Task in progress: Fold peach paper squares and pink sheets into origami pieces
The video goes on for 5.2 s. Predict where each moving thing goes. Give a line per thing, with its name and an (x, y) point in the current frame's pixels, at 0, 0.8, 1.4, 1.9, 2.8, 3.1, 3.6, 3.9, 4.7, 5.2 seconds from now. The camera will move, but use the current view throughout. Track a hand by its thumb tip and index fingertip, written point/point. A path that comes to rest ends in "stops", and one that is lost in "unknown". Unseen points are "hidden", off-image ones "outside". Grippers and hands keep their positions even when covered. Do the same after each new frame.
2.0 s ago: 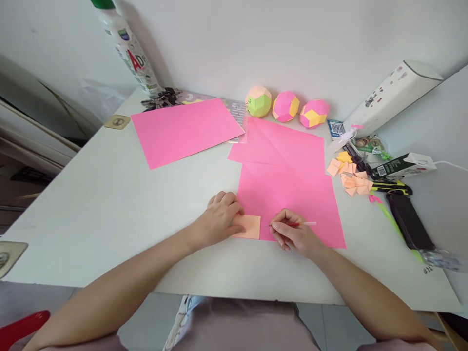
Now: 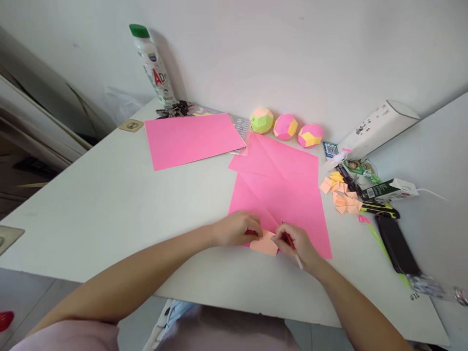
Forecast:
red pen: (294, 251) (285, 246) stops
right hand: (273, 237)/(281, 245) (272, 231)/(268, 235) stops

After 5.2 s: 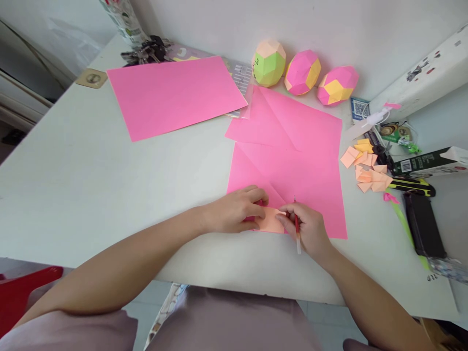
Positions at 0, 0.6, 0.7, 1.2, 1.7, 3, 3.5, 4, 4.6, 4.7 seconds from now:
red pen: (297, 228) (297, 228) (297, 228) (296, 228) (305, 227) (313, 254) (312, 253) (313, 253) (341, 219) (353, 209)
left hand: (258, 222)/(259, 225) (258, 222)/(259, 225) (258, 222)/(259, 225) (260, 222)/(261, 230) (253, 228)/(264, 235) (263, 239)/(283, 233) (264, 240)/(283, 233) (263, 239)/(283, 233) (262, 221)/(279, 228) (261, 213)/(277, 219)
right hand: (279, 214)/(280, 216) (279, 213)/(280, 216) (280, 213)/(280, 216) (283, 214)/(280, 218) (288, 212)/(285, 210) (295, 240)/(300, 246) (295, 240)/(300, 247) (295, 240)/(300, 246) (322, 209)/(325, 215) (346, 198)/(342, 204)

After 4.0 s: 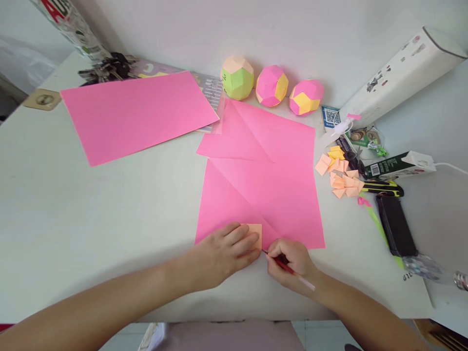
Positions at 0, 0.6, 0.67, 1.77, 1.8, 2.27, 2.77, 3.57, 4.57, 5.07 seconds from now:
folded peach paper: (253, 235) (251, 238) (248, 240) (244, 232) (243, 232) (243, 240) (243, 223) (171, 170) (213, 218) (212, 221)
red pen: (288, 269) (313, 231) (324, 220) (319, 209) (319, 210) (318, 212) (314, 235) (285, 226) (241, 226) (241, 221)
creased pink sheet: (260, 200) (260, 200) (260, 200) (265, 203) (265, 202) (264, 202) (261, 207) (274, 186) (274, 146) (274, 146)
left hand: (240, 259)/(260, 249) (235, 241)/(252, 247) (233, 232)/(249, 238) (237, 239)/(242, 226) (237, 238)/(241, 227) (246, 242)/(239, 236) (243, 229)/(240, 221) (171, 170)/(170, 153) (215, 230)/(220, 209) (181, 136)/(169, 114)
right hand: (271, 256)/(275, 264) (295, 222)/(299, 227) (316, 209)/(314, 215) (308, 209)/(315, 191) (308, 208)/(314, 191) (310, 208)/(314, 195) (296, 234)/(300, 210) (275, 220)/(272, 200) (215, 224)/(229, 223) (219, 222)/(229, 219)

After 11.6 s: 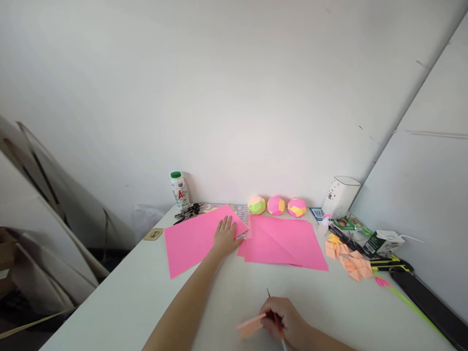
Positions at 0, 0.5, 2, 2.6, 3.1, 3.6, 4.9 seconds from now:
folded peach paper: (251, 326) (251, 329) (344, 286) (340, 280) stops
red pen: (278, 323) (277, 324) (366, 299) outside outside (312, 338) (315, 326)
pink paper sheet: (203, 238) (203, 239) (200, 261) (264, 349) outside outside (296, 337)
left hand: (242, 239)/(237, 227) (239, 240)/(236, 230) (243, 247)/(239, 258) outside outside outside/(257, 343) outside/(280, 349)
right hand: (260, 325)/(263, 326) (260, 327)/(263, 328) (359, 289)/(358, 282) outside outside (294, 325)/(315, 338) (305, 318)/(297, 307)

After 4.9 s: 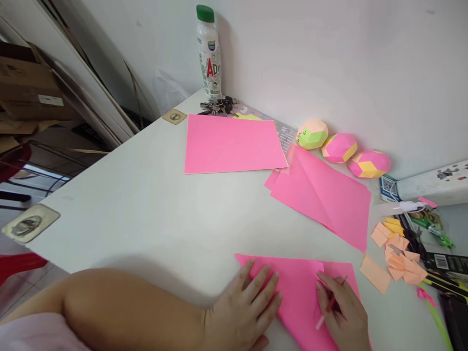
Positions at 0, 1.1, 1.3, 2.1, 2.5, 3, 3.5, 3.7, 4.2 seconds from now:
left hand: (271, 340)/(282, 295) (267, 334)/(277, 284) (268, 334)/(277, 285) (267, 333)/(277, 284) (267, 332)/(277, 284) (267, 333)/(276, 284) (266, 333)/(276, 283) (267, 334)/(274, 284) (263, 338)/(271, 287)

